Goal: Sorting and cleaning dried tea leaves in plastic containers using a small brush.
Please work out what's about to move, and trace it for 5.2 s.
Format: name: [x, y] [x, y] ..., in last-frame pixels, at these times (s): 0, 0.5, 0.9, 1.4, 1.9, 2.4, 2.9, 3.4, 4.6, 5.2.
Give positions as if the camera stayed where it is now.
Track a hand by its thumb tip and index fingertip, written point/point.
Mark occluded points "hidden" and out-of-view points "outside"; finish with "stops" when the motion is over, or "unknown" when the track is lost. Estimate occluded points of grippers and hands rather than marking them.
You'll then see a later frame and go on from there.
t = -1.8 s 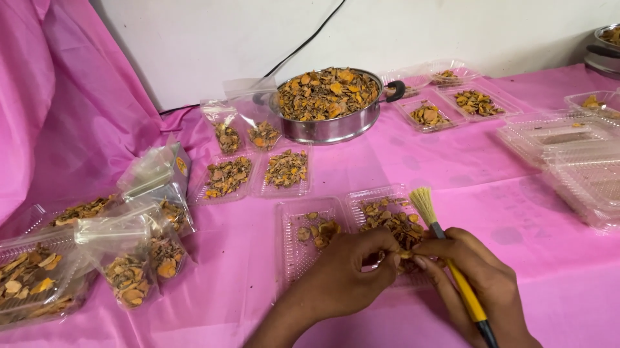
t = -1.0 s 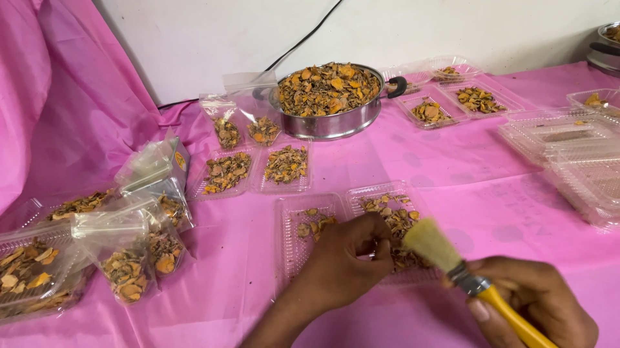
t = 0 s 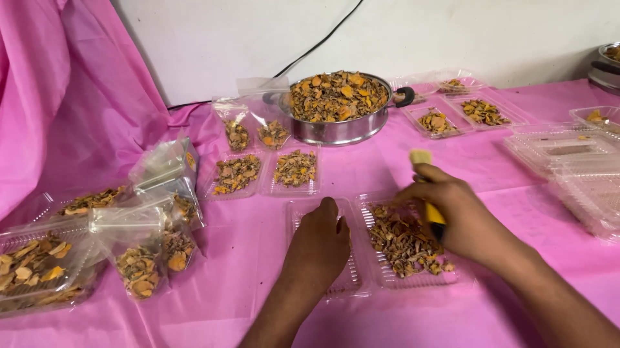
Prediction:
small yellow-handled brush: [430, 200] [395, 196] [395, 199] [422, 214] [456, 213] [476, 268] [468, 282] [457, 257] [445, 304] [461, 207]
dried brown slice: hidden hidden hidden [394, 226] [392, 223] [391, 216] [391, 221] [417, 247] [396, 231] hidden
left hand: [340, 220]/[336, 231] [342, 223]/[343, 229] [345, 224]/[345, 231] [389, 227]/[394, 231] [387, 224]/[383, 238] [382, 221]/[380, 233] [382, 223]/[380, 235] [411, 245]/[407, 260] [385, 237]/[385, 240] [354, 224]/[352, 235]
right hand: [420, 222]/[392, 207] [385, 220]/[380, 224] [414, 220]/[386, 224] [397, 228]/[395, 232] [431, 206]/[415, 189] [462, 251]/[460, 234] [451, 263]/[434, 260] [432, 251]/[422, 243] [428, 292]/[419, 285] [433, 217]/[427, 214]

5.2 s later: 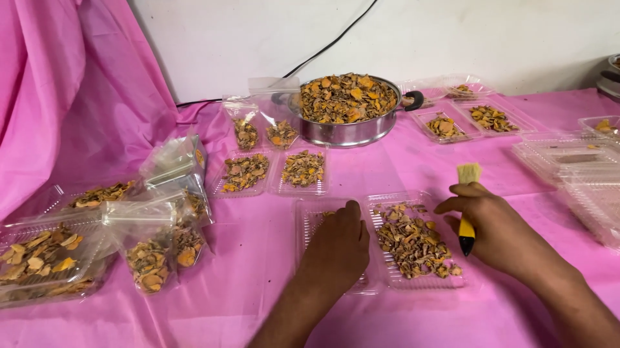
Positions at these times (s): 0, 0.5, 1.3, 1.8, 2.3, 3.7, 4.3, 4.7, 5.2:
small yellow-handled brush: [467, 211] [457, 218] [457, 261] [472, 290] [492, 287] [493, 298] [513, 258] [422, 199] [407, 200]
dried orange slice: hidden hidden [407, 244] [403, 234] [404, 238] [423, 249] [355, 226] hidden hidden
left hand: [360, 224]/[358, 235] [366, 224]/[359, 237] [399, 249]/[401, 255] [390, 250]/[387, 248] [395, 250]/[394, 250] [416, 248]/[414, 258] [361, 220]/[367, 228] [352, 222]/[349, 224] [354, 221]/[351, 227]
right hand: [439, 220]/[433, 217] [437, 233]/[427, 223] [419, 255]/[418, 239] [451, 271]/[441, 262] [478, 270]/[464, 250] [485, 299]/[490, 271] [483, 233]/[469, 229] [414, 216]/[392, 211] [412, 217]/[395, 223]

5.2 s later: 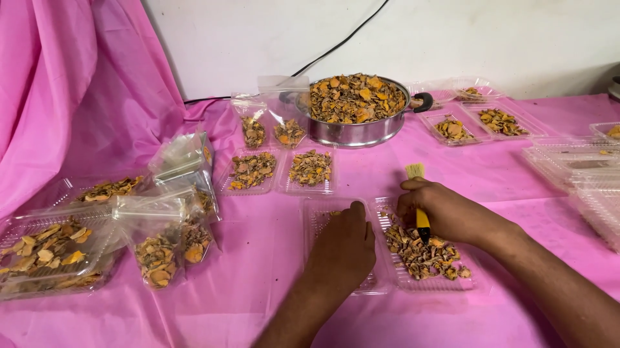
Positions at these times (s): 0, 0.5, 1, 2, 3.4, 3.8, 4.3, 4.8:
small yellow-handled brush: [419, 205] [455, 217] [471, 228] [503, 283] [469, 279] [464, 276] [456, 295] [510, 289]
dried tan slice: hidden [409, 227] [418, 237] [420, 225] [434, 257] [439, 262] [416, 234] hidden
left hand: [366, 225]/[363, 231] [400, 236]/[403, 239] [412, 246]/[410, 251] [404, 238]/[411, 237] [426, 258]/[425, 266] [427, 262]/[431, 267] [408, 240]/[413, 247] [387, 226]/[390, 233]
right hand: [424, 222]/[407, 228] [419, 226]/[417, 233] [434, 221]/[430, 226] [495, 269]/[498, 251] [438, 274]/[440, 247] [438, 269]/[433, 265] [446, 296]/[437, 273] [489, 278]/[487, 261]

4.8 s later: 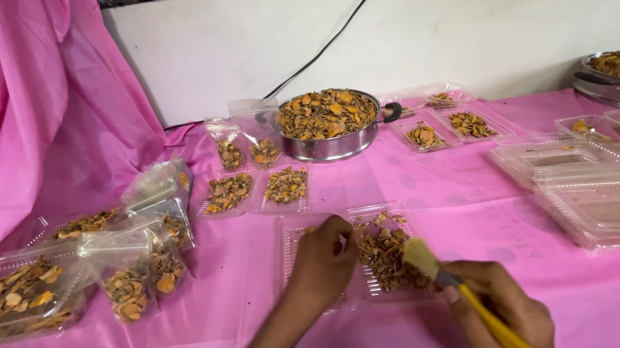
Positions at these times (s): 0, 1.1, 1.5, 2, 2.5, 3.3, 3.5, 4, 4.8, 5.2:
small yellow-handled brush: [468, 298] [421, 239] [422, 230] [414, 248] [425, 245] [421, 253] [431, 258] [466, 305] [427, 310] [417, 277]
left hand: [354, 240]/[356, 247] [356, 250]/[360, 247] [301, 256]/[312, 233] [351, 260]/[356, 261] [378, 254]/[375, 267] [384, 257]/[373, 267] [379, 258]/[365, 265] [370, 258]/[360, 265] [366, 251]/[363, 261] [376, 259]/[372, 268]
right hand: [448, 287]/[446, 270] [400, 241]/[381, 235] [417, 266]/[378, 232] [395, 260]/[393, 265] [396, 254]/[389, 254] [394, 255]/[393, 258] [404, 246]/[394, 243] [433, 282]/[427, 282] [402, 295]/[391, 284] [386, 272]/[384, 254]

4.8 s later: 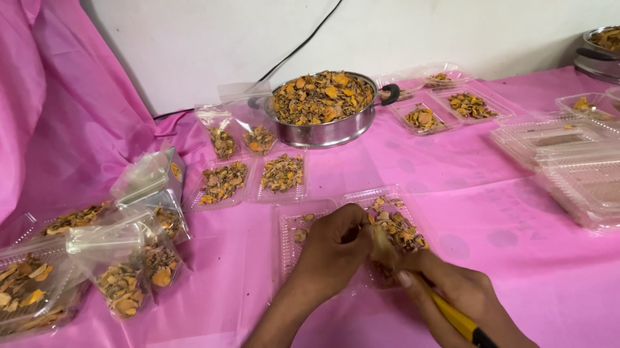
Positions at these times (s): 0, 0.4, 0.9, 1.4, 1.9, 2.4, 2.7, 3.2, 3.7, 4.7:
small yellow-handled brush: [429, 293] [418, 259] [436, 273] [463, 281] [427, 285] [486, 270] [487, 258] [406, 202] [404, 210] [419, 217]
dried orange slice: [373, 228] [384, 232] [401, 250] [377, 229] [378, 229] [331, 235] hidden hidden hidden hidden
left hand: [364, 235]/[362, 245] [375, 243]/[371, 252] [398, 258]/[402, 255] [372, 242]/[364, 259] [375, 239]/[386, 250] [340, 230]/[346, 239] [320, 224]/[315, 234] [323, 228]/[323, 237] [335, 231]/[334, 244] [365, 235]/[369, 237]
right hand: [403, 279]/[391, 268] [386, 256]/[383, 238] [410, 261]/[403, 258] [439, 272]/[452, 232] [410, 283]/[403, 255] [459, 254]/[453, 237] [467, 242]/[434, 234] [407, 228]/[376, 212] [389, 240]/[376, 225] [391, 227]/[383, 233]

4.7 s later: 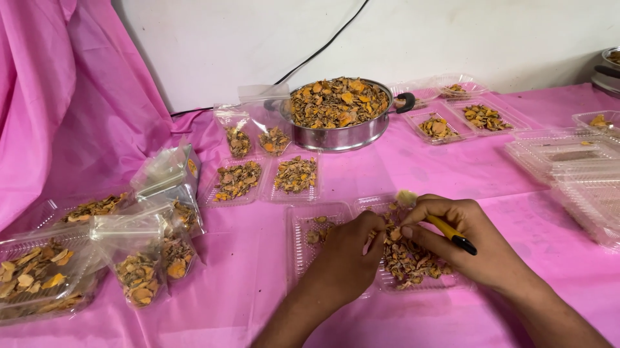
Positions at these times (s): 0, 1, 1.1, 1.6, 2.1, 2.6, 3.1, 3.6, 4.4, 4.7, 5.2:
small yellow-handled brush: [437, 222] [457, 280] [427, 300] [450, 281] [450, 288] [467, 267] [396, 232] [433, 233] [462, 277] [455, 284] [447, 280]
dried pale slice: hidden hidden hidden hidden hidden hidden hidden [399, 245] [391, 229] [387, 226] [381, 225]
left hand: [381, 238]/[385, 239] [375, 237]/[374, 243] [374, 236]/[377, 244] [381, 240]/[380, 245] [381, 235]/[381, 245] [368, 231]/[370, 237] [371, 234]/[370, 242] [394, 248]/[395, 256] [385, 240]/[385, 245] [381, 231]/[384, 238] [380, 226]/[366, 245]
right hand: [408, 230]/[400, 236] [440, 269]/[451, 252] [411, 294]/[414, 292] [434, 268]/[438, 254] [438, 279]/[431, 270] [445, 253]/[440, 239] [393, 248]/[371, 249] [411, 242]/[399, 244] [448, 277]/[426, 252] [440, 279]/[421, 254] [434, 282]/[437, 251]

